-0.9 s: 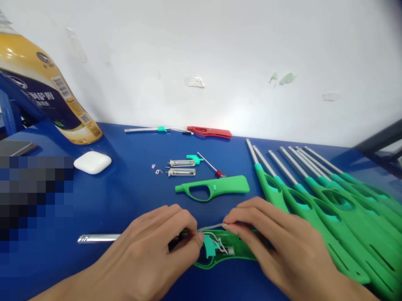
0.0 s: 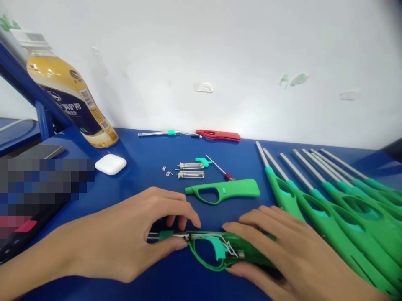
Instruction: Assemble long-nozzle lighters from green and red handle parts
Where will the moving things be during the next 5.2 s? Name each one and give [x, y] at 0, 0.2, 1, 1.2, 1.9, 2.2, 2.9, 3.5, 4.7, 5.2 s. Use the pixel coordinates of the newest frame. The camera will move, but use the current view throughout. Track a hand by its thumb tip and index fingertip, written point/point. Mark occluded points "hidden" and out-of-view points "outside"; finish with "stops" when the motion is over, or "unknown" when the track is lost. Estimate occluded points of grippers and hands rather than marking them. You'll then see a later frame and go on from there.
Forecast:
small pinkish metal valve lever: [169, 174] [169, 174] [169, 174] [169, 174] [169, 174] [169, 174] [169, 174] hidden [170, 175] [186, 188]
left hand: [201, 234]/[196, 220] [183, 232]/[190, 237] [188, 235]/[187, 256] [189, 241]/[188, 258] [187, 239]/[191, 248] [189, 240]/[193, 249] [167, 162]/[166, 160] [171, 173]/[168, 167] [166, 174]/[172, 174] [179, 183]/[192, 183]
right hand: [234, 262]/[225, 232] [237, 262]/[228, 232] [234, 260]/[227, 234] [236, 264]/[226, 237] [244, 260]/[229, 232] [238, 258]/[224, 230] [221, 192]/[212, 189] [191, 182]/[189, 170] unknown

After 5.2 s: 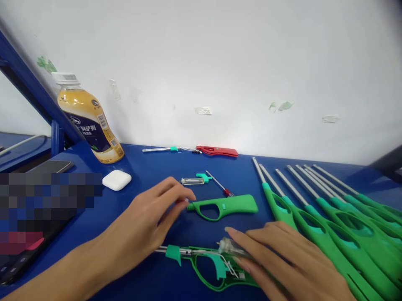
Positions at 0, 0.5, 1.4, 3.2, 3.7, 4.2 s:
clear fuel tank: hidden [232, 250] [235, 246] hidden [270, 232] [273, 247]
small pinkish metal valve lever: [189, 204] [197, 216] [215, 246] [213, 252] hidden hidden
left hand: [183, 199]/[195, 200] [198, 230]/[215, 240] [200, 242]/[205, 262] [193, 247]/[198, 278] [207, 239]/[226, 246] [223, 247]/[230, 256]

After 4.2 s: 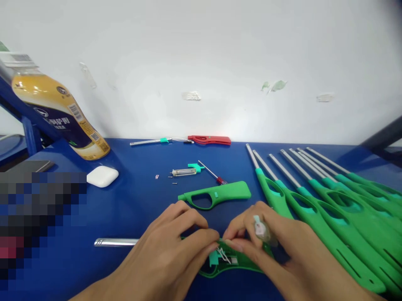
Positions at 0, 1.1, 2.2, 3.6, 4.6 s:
clear fuel tank: [263, 232] [237, 237] [234, 243] [230, 250] [229, 247]
left hand: [213, 236]/[221, 243] [206, 234]/[218, 243] [203, 241]/[219, 249] [201, 239]/[219, 251] [194, 238]/[213, 247]
right hand: [232, 233]/[236, 244] [240, 234]/[242, 249] [243, 245]/[231, 248] [241, 249]/[230, 247] [240, 250]/[223, 240]

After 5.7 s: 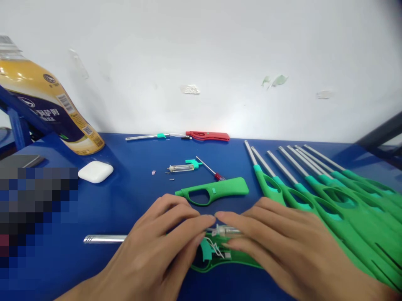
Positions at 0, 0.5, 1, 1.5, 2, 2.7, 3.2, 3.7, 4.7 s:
green lighter body with long metal nozzle: [207, 252] [208, 250] [207, 251] [208, 252] [212, 251] [210, 250] [205, 254] [205, 254] [201, 258]
green handle cover half: [214, 190] [214, 190] [214, 190] [214, 190] [214, 190] [214, 190] [214, 190] [222, 188] [220, 255]
clear fuel tank: [231, 232] [240, 237] [235, 243] [234, 247] [235, 249] [236, 248] [243, 247] [243, 247] hidden
left hand: [193, 229]/[217, 228] [186, 240]/[207, 233] [186, 240]/[207, 243] [201, 253]/[207, 242] [187, 251]/[219, 256] [181, 250]/[221, 253] [175, 237]/[208, 228] [162, 203]/[187, 189] [172, 242]/[184, 243]
right hand: [234, 239]/[220, 223] [232, 244]/[234, 238] [237, 247]/[233, 247] [242, 250]/[242, 255] [245, 250]/[246, 256] [247, 243]/[242, 249] [242, 208]/[224, 191] [250, 209]/[233, 188] [257, 256]/[230, 247]

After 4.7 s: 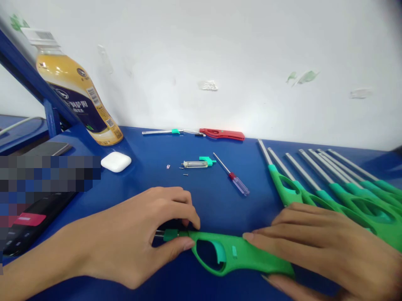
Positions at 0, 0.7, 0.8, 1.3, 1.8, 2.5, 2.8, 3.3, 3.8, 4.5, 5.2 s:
green lighter body with long metal nozzle: [217, 253] [220, 254] [219, 254] [219, 252] [223, 230] [227, 243] [234, 247] [233, 246] [238, 212] [241, 228] [235, 236]
green handle cover half: [236, 253] [238, 254] [237, 254] [237, 252] [240, 231] [246, 240] [253, 241] [253, 253] [258, 221] [264, 232] [257, 242]
left hand: [188, 234]/[199, 236] [188, 230]/[196, 249] [187, 226]/[189, 253] [196, 231]/[193, 230] [200, 212]/[204, 211] [209, 232]/[219, 232] [201, 235]/[226, 220] [208, 242]/[215, 223] [203, 214]/[215, 183] [188, 208]/[211, 203] [178, 214]/[210, 207]
right hand: [275, 259]/[245, 246] [262, 258]/[249, 252] [258, 260]/[252, 262] [256, 258]/[253, 255] [254, 249]/[242, 219] [266, 262]/[245, 244] [254, 252]/[240, 231] [257, 263]/[232, 227] [261, 228]/[240, 205] [264, 244]/[243, 204] [253, 249]/[231, 213]

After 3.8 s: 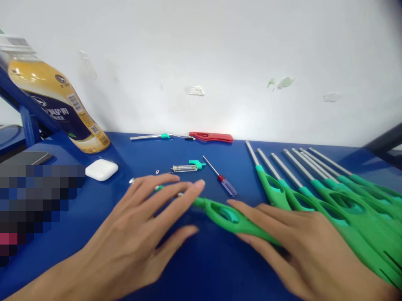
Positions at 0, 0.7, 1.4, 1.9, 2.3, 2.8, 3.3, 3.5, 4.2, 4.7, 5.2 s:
green lighter body with long metal nozzle: [225, 215] [227, 230] [222, 239] [217, 243] [201, 253] [194, 228] [194, 228] [194, 228] [194, 228] [194, 228] [178, 227]
green handle cover half: [242, 222] [247, 233] [241, 244] [233, 244] [218, 257] hidden hidden hidden hidden hidden hidden
small screwdriver with purple and red handle: [220, 178] [220, 178] [220, 178] [220, 178] [220, 178] [239, 182] [275, 184] [291, 196] [283, 200] [289, 210] [306, 219]
tiny metal screw: [175, 179] [175, 179] [175, 179] [175, 179] [175, 179] [175, 179] [184, 188] [188, 192] [210, 214] [216, 218] hidden
left hand: [190, 219]/[201, 187] [175, 214]/[199, 207] [165, 221]/[197, 212] [171, 243]/[215, 234] [209, 268]/[196, 261] [177, 195]/[188, 193] [176, 179]/[174, 182] [174, 176]/[176, 181] [202, 208]/[220, 215] [204, 218]/[228, 210] [248, 218]/[271, 211]
right hand: [246, 229]/[227, 207] [247, 245]/[229, 207] [236, 252]/[217, 216] [225, 261]/[215, 220] [240, 218]/[222, 199] [256, 197]/[244, 190] [313, 183]/[292, 171] [322, 170]/[298, 161] [336, 175]/[309, 195] [327, 212]/[320, 185] unknown

